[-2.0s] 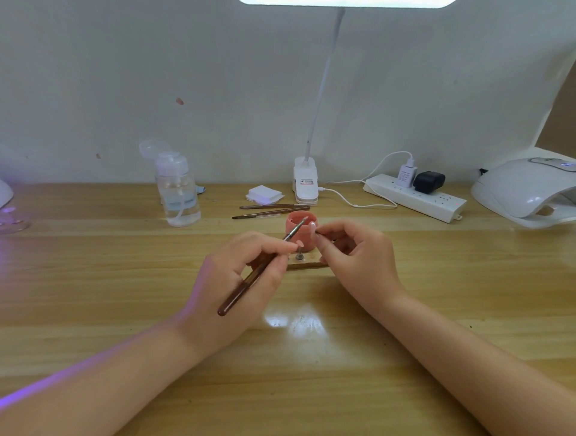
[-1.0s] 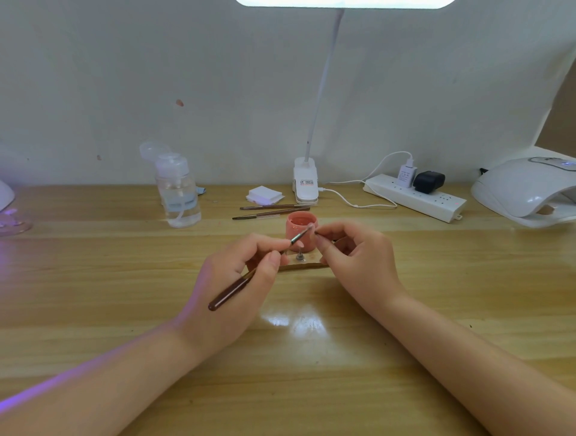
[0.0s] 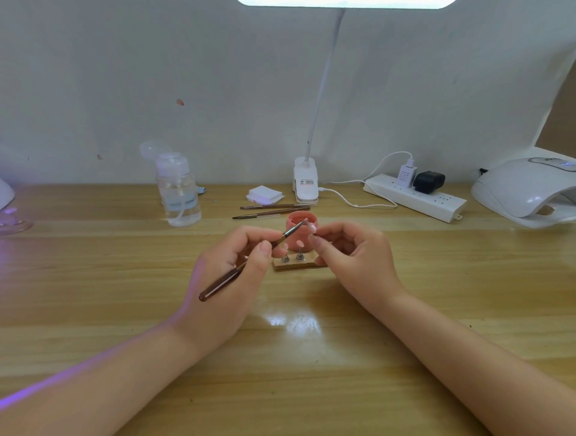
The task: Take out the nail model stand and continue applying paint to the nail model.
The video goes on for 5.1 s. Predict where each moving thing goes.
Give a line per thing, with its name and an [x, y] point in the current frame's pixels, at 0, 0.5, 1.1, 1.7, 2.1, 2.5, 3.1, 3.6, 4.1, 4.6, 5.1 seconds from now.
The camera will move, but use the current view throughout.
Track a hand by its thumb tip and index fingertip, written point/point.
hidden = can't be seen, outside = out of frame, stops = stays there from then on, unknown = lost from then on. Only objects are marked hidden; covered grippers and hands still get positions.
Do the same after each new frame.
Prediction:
brown-handled nail brush: [254, 259] [256, 266] [256, 246] [273, 260] [272, 259] [272, 259] [265, 273] [261, 264] [260, 259] [266, 259] [269, 270]
pink nail tip on metal peg: [312, 232] [314, 230] [322, 215] [323, 215] [322, 216] [321, 218] [322, 221] stops
left hand: [266, 244]/[283, 235] [272, 251]/[292, 241] [282, 239]/[298, 220] [294, 252]/[305, 227] [291, 252]/[307, 226] [292, 250]/[307, 226] [284, 259]/[306, 245] [280, 248]/[301, 237] [281, 246]/[298, 234] [286, 249]/[303, 228] [287, 258]/[304, 242]
right hand: [312, 240]/[312, 235] [312, 236]/[314, 234] [319, 216]/[322, 218] [320, 220]/[322, 218] [321, 222]/[322, 218] [319, 224]/[320, 219] [320, 230]/[320, 223] [317, 229]/[318, 224] stops

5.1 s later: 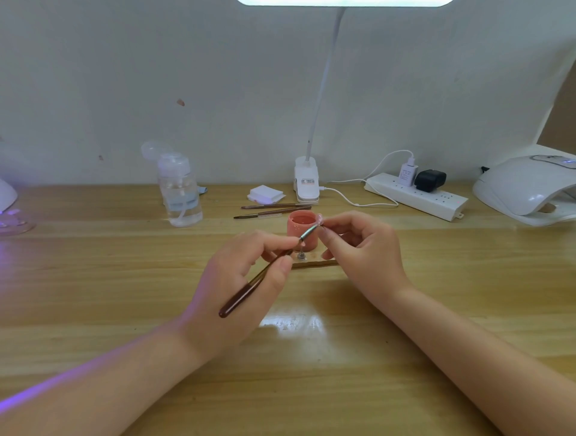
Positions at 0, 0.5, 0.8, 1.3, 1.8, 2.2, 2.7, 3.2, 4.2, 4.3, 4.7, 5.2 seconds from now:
brown-handled nail brush: [270, 269] [265, 267] [260, 259] [259, 257] [272, 267] [268, 273] [264, 273] [266, 260] [263, 261] [257, 255] [271, 264] [275, 266]
left hand: [288, 257]/[305, 241] [282, 252]/[300, 243] [277, 243]/[294, 237] [276, 243]/[293, 232] [290, 255]/[308, 241] [285, 261]/[303, 251] [281, 259]/[299, 250] [283, 250]/[302, 238] [282, 249]/[298, 241] [279, 241]/[293, 231] [290, 252]/[311, 247] [287, 257]/[311, 242]

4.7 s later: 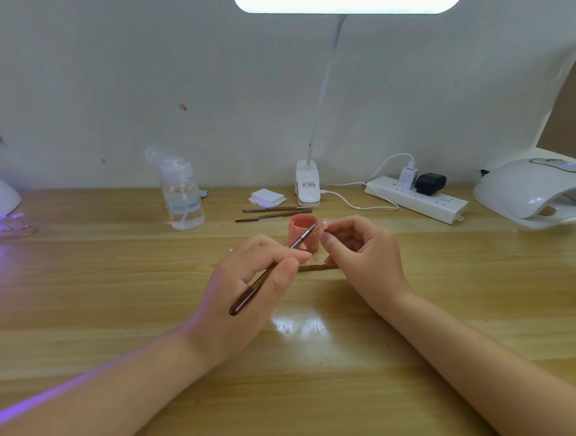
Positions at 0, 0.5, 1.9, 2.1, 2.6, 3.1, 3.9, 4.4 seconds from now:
brown-handled nail brush: [274, 268] [277, 270] [268, 270] [264, 261] [280, 186] [281, 189] [240, 207] [255, 245]
pink nail tip on metal peg: [325, 227] [324, 230] [325, 232] [325, 233] [317, 239] stops
left hand: [292, 256]/[313, 250] [289, 261]/[313, 246] [282, 254]/[302, 249] [278, 248]/[295, 246] [289, 188]/[289, 199] [287, 190]/[293, 203] [249, 207]/[256, 208] [272, 233]/[286, 229]
right hand: [320, 233]/[323, 232] [319, 236]/[322, 235] [320, 235]/[321, 234] [320, 237]/[322, 236] [316, 244]/[318, 248] [317, 244]/[317, 246] [318, 241]/[317, 245] [320, 243]/[317, 241]

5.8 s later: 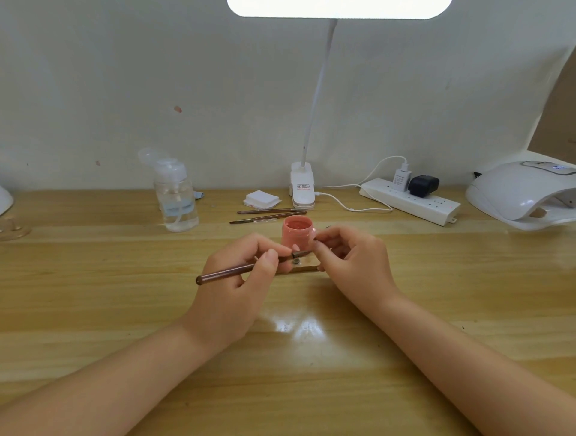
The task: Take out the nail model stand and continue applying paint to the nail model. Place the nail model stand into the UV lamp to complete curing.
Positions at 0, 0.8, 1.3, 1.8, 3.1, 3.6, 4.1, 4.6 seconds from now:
brown-handled nail brush: [255, 265] [240, 256] [238, 255] [235, 252] [403, 241] [398, 243] [395, 244] [393, 246]
wooden nail model stand: [305, 267] [305, 267] [305, 267] [307, 266] outside [562, 218] [552, 209] [552, 209]
pink nail tip on metal peg: [314, 236] [324, 255] [324, 256] [324, 258] outside hidden hidden hidden
left hand: [276, 249]/[292, 252] [257, 241]/[272, 245] [254, 240]/[270, 242] [249, 236]/[266, 239] [411, 231]/[426, 234] [407, 233]/[425, 236] [403, 234]/[422, 236] [402, 237]/[423, 239]
right hand: [313, 242]/[313, 241] [321, 249]/[322, 258] [357, 233]/[378, 242] [333, 268]/[334, 256] outside [556, 221]/[569, 234] [575, 192]/outside [558, 168]/[539, 163]

